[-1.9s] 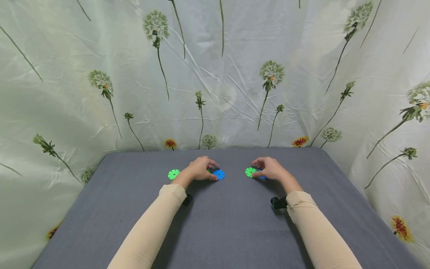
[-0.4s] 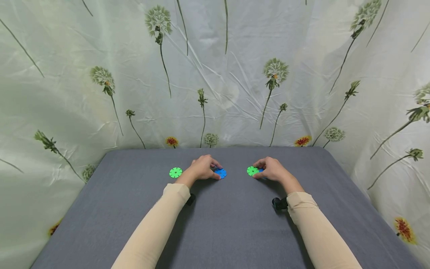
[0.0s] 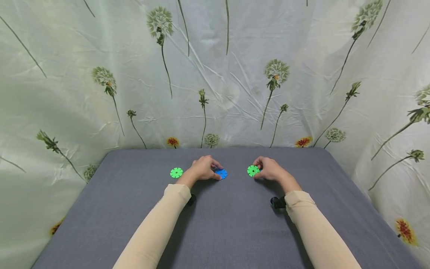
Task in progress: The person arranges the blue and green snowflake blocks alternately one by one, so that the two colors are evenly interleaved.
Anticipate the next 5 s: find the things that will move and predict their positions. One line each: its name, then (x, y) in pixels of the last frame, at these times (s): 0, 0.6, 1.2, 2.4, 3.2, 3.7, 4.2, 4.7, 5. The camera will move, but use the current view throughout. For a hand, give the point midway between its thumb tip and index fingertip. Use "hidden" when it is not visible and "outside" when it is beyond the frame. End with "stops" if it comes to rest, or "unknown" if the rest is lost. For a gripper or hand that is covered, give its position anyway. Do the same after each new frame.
green snowflake block: (253, 170) (253, 171) (254, 172) (239, 172) (235, 173) stops
right hand: (253, 173) (251, 172) (250, 173) (234, 173) (231, 175) (231, 175) (233, 174) (244, 170) (251, 169)

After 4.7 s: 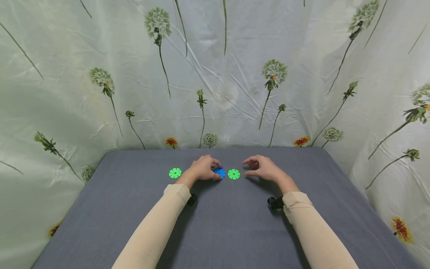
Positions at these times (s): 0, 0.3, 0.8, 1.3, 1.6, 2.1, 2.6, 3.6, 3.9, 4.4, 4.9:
blue snowflake block: (265, 173) (265, 173) (265, 173) (265, 173) (265, 173) (265, 172) (265, 171) (265, 173) (264, 173) (258, 171) (251, 173)
left hand: (220, 175) (225, 174) (232, 175) stops
right hand: (242, 170) (249, 169) (259, 170) (262, 172) (262, 172) (262, 174) (261, 173) (261, 175) (261, 174) (255, 173) (247, 174)

